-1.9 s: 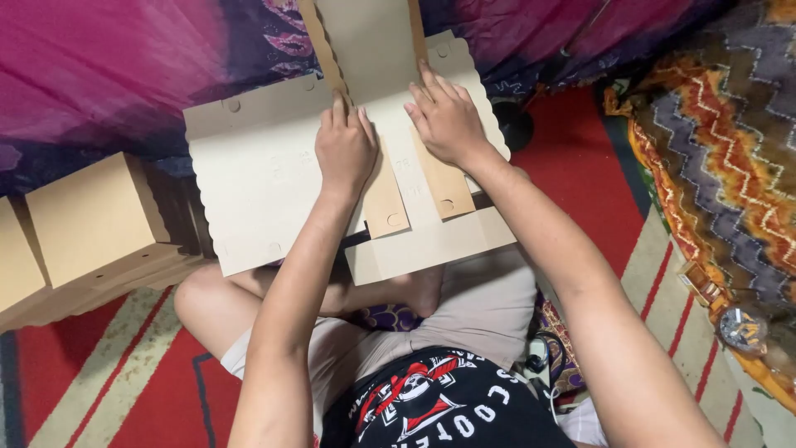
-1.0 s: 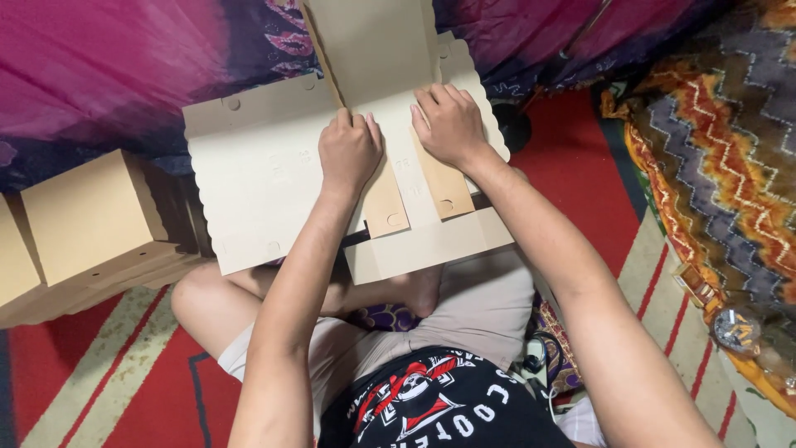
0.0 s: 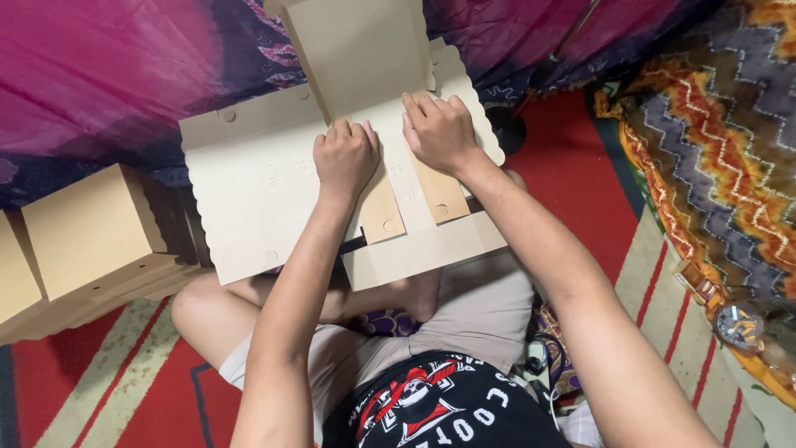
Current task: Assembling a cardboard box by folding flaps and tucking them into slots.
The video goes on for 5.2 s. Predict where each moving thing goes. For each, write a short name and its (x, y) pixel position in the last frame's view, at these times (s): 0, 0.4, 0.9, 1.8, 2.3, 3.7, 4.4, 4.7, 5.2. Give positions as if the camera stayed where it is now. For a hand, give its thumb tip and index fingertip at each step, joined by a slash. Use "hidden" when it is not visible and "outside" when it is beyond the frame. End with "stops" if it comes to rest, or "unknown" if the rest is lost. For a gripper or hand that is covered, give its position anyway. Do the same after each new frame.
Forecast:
die-cut cardboard box blank: (384, 122) (384, 122) (383, 123) (383, 120) (375, 124) (371, 133) (383, 127) (383, 129) (382, 118)
left hand: (366, 123)/(356, 142) (362, 122)/(357, 140) (359, 147)/(355, 149) (373, 168)/(355, 141) (376, 197)/(356, 168) (377, 189)/(344, 164) (380, 206)/(360, 167) (397, 287)/(418, 236) (353, 228)/(359, 206)
right hand: (406, 112)/(404, 96) (407, 111)/(398, 86) (407, 113)/(398, 90) (412, 137)/(402, 122) (405, 133)/(397, 119) (392, 100)/(403, 106) (478, 133)/(474, 102) (480, 148)/(483, 107) (480, 132)/(485, 91)

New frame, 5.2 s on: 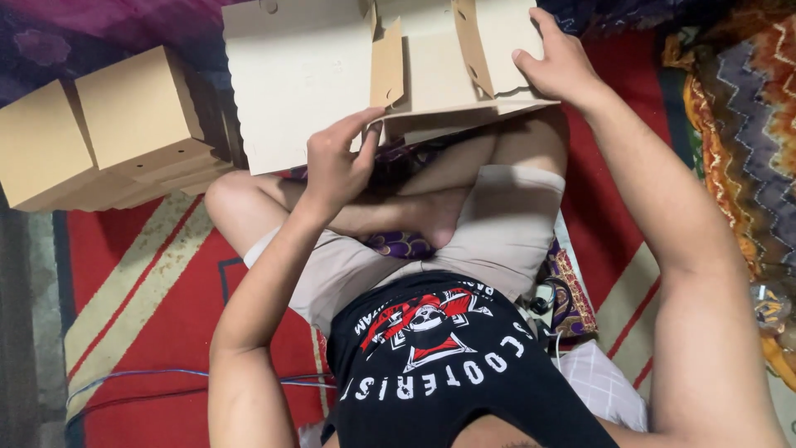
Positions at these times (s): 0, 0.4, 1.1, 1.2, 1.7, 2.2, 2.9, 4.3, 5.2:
die-cut cardboard box blank: (417, 22) (413, 30) (414, 37) (417, 34) (419, 34) (423, 39) (424, 43) (423, 48) (422, 52)
left hand: (371, 134)/(379, 110) (388, 160)/(386, 121) (395, 192)/(398, 135) (378, 189)/(399, 136) (360, 169)/(393, 154) (394, 164)/(385, 137) (386, 172)/(410, 159) (395, 160)/(400, 164) (404, 167)/(415, 167)
right hand: (524, 58)/(537, 9) (500, 65)/(517, 14) (461, 82)/(466, 46) (465, 83)/(471, 61) (500, 164)/(469, 135) (509, 144)/(484, 134) (541, 130)/(518, 99) (497, 144)/(483, 150) (475, 156)/(478, 157)

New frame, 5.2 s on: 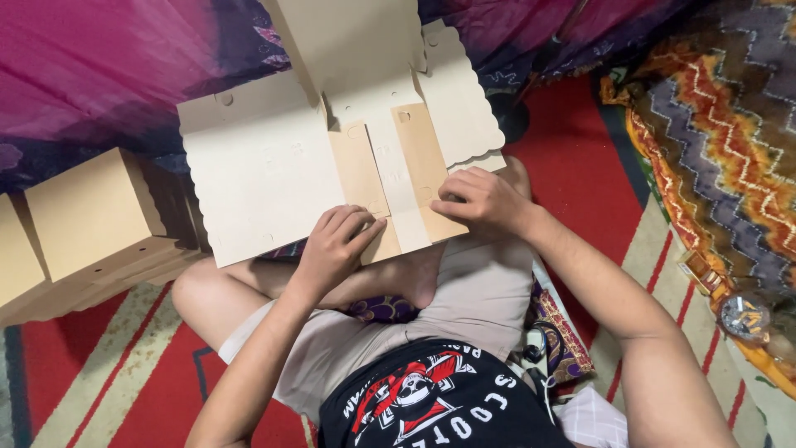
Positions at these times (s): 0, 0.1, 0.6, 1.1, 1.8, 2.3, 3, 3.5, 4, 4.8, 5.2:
left hand: (371, 224)/(382, 222) (371, 225)/(383, 225) (362, 235)/(389, 218) (350, 224)/(360, 217) (354, 224)/(359, 219) (397, 253)/(401, 218) (355, 253)/(338, 227) (331, 261)/(330, 250) (339, 260)/(340, 241) (347, 259)/(357, 258) (356, 254)/(363, 267)
right hand: (439, 205)/(442, 205) (442, 204)/(440, 205) (441, 206)/(429, 205) (446, 201)/(436, 200) (443, 197)/(446, 195) (437, 232)/(425, 204) (432, 238)/(448, 190) (480, 225)/(484, 186) (476, 222)/(472, 193) (469, 229)/(469, 194) (472, 225)/(454, 219)

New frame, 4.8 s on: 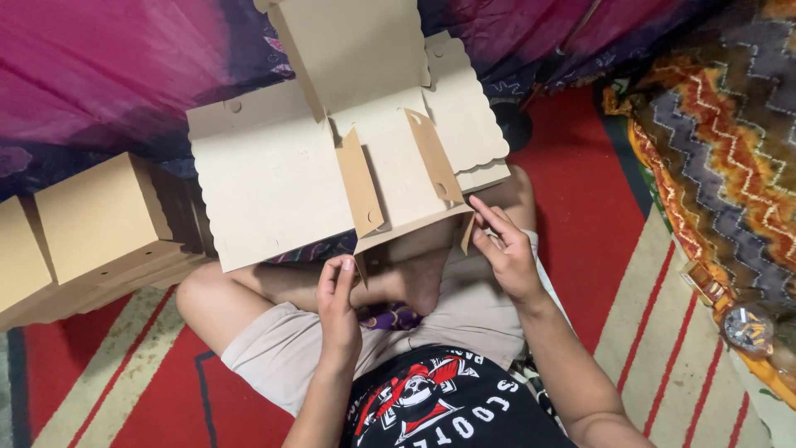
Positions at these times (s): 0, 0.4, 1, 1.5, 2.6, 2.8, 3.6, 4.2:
die-cut cardboard box blank: (383, 128) (379, 129) (379, 127) (369, 131) (363, 136) (363, 136) (360, 127) (361, 125)
right hand: (470, 230)/(470, 196) (472, 227)/(455, 221) (451, 234)/(452, 255) (447, 232)/(451, 255) (454, 230)/(451, 247) (452, 231)/(450, 249) (450, 222)/(445, 240) (450, 221)/(455, 240)

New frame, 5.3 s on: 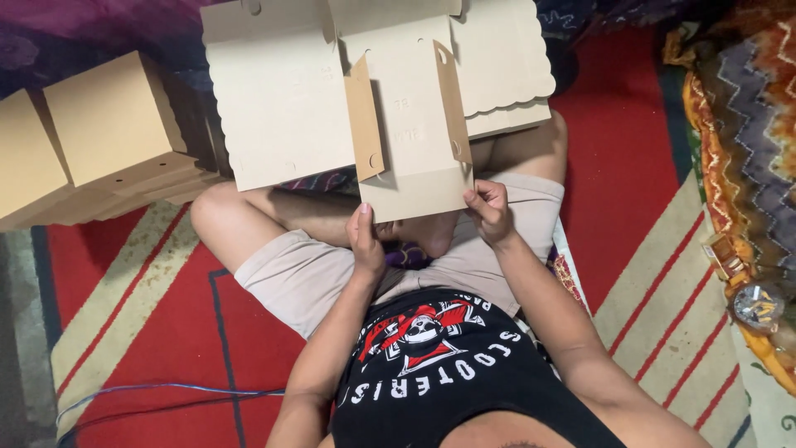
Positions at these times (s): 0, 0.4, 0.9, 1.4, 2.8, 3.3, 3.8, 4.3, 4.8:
die-cut cardboard box blank: (396, 60) (399, 59) (401, 63) (412, 69) (415, 77) (419, 78) (415, 85) (408, 87) (415, 99)
left hand: (364, 202)/(383, 224) (367, 203)/(384, 226) (369, 198)/(381, 216) (377, 205)/(385, 223) (379, 204)/(348, 187) (365, 209)/(331, 187) (396, 208)/(372, 175) (343, 201)/(345, 187) (350, 206)/(320, 188)
right hand: (462, 189)/(473, 209) (464, 187)/(475, 210) (471, 188)/(474, 202) (479, 185)/(483, 201) (505, 182)/(496, 161) (554, 188)/(548, 173) (477, 205)/(505, 160) (497, 179)/(515, 142) (509, 184)/(509, 171)

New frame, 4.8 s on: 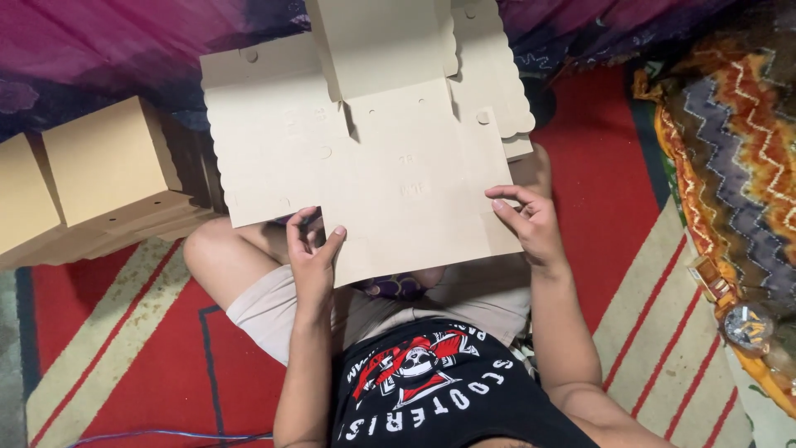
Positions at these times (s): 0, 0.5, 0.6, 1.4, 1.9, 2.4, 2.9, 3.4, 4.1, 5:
die-cut cardboard box blank: (402, 126) (404, 125) (403, 127) (405, 127) (407, 142) (405, 135) (408, 133) (400, 140) (410, 131) (393, 133)
left hand: (341, 228)/(312, 211) (349, 257)/(336, 225) (356, 257)/(337, 227) (375, 264)/(372, 244) (384, 271)/(374, 252) (365, 230)/(342, 224) (375, 231)/(324, 213) (405, 228)/(408, 252) (403, 229)/(410, 245) (397, 229)/(396, 258)
right hand: (494, 204)/(493, 192) (515, 229)/(500, 183) (507, 225)/(500, 186) (493, 237)/(493, 209) (501, 244)/(500, 232) (488, 208)/(500, 195) (454, 210)/(453, 208) (415, 233)/(419, 243) (437, 214)/(441, 224) (431, 216)/(432, 228)

